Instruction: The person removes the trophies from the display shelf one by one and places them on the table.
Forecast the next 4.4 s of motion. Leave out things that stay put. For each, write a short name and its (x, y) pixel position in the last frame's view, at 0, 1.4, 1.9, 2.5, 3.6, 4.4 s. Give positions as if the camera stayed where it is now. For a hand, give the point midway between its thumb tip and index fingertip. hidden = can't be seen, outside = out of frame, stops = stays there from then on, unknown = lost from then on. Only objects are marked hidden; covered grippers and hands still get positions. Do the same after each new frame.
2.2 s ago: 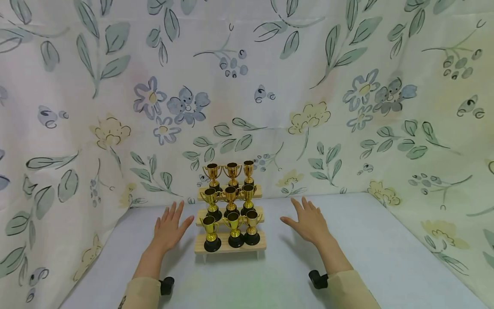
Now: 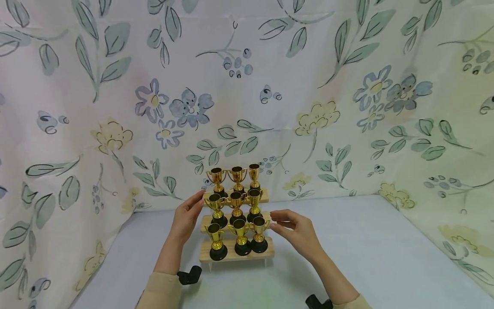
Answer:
small gold trophy with black base: (259, 235) (261, 235) (266, 235) (278, 233) (294, 230) (293, 232)
right hand: (269, 221) (257, 225) (263, 224) (278, 221) (293, 219) (293, 221)

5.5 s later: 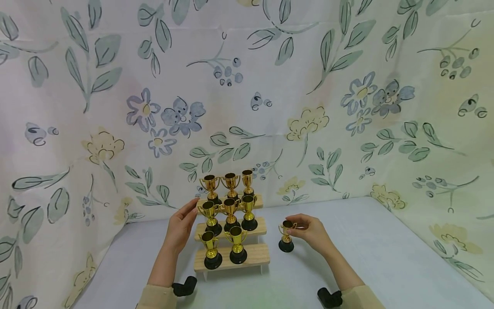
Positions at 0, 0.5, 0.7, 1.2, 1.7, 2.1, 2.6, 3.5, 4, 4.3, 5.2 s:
small gold trophy with black base: (237, 245) (237, 245) (237, 245) (237, 245) (237, 245) (237, 245) (237, 245) (237, 245) (238, 245) (239, 244) (253, 243)
right hand: (286, 227) (287, 220) (290, 213) (266, 220) (245, 228) (235, 233) (233, 233) (233, 234) (234, 234) (237, 233) (251, 231)

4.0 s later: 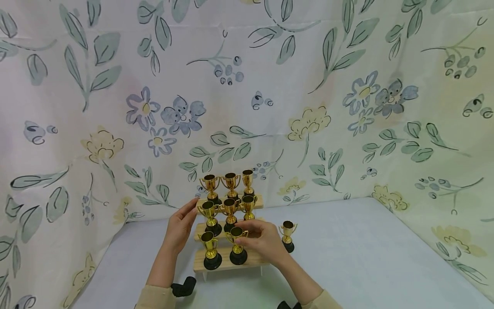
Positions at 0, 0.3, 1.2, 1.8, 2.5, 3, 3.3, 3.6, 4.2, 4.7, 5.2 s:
small gold trophy with black base: (238, 245) (239, 245) (253, 244) (268, 239) (286, 236) (297, 236) (302, 235) (306, 234) stops
right hand: (234, 235) (236, 233) (251, 232) (268, 228) (288, 224) (299, 224) (304, 224) (308, 223) stops

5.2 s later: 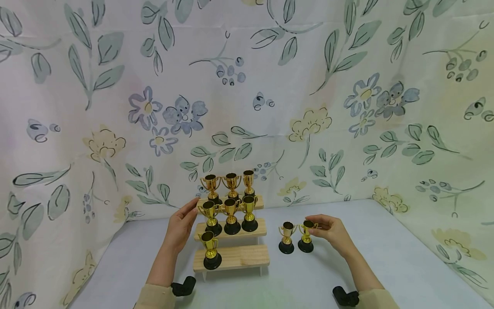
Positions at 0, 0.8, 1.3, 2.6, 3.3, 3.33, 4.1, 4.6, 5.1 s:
right hand: (307, 226) (307, 225) (312, 217) (272, 213) (226, 232) (224, 232) (207, 237) stops

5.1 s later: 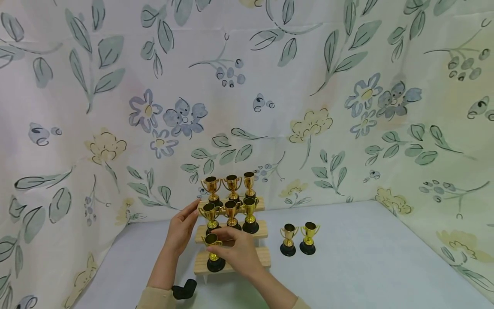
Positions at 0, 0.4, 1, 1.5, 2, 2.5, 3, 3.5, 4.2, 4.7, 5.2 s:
small gold trophy with black base: (214, 253) (221, 252) (232, 250) (245, 248) (254, 246) (266, 245) (284, 239) (301, 237) (319, 238) (330, 239) (331, 239)
right hand: (207, 242) (214, 242) (229, 238) (242, 235) (252, 235) (265, 233) (284, 228) (304, 226) (321, 226) (333, 227) (333, 227)

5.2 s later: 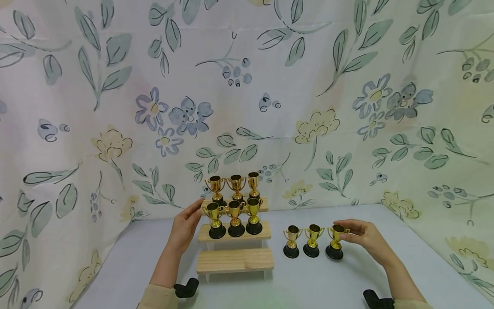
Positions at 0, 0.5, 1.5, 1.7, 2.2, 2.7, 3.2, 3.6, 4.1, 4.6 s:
right hand: (338, 230) (338, 230) (337, 231) (338, 231) (338, 227) (339, 214) (314, 205) (284, 204) (264, 204) (256, 203)

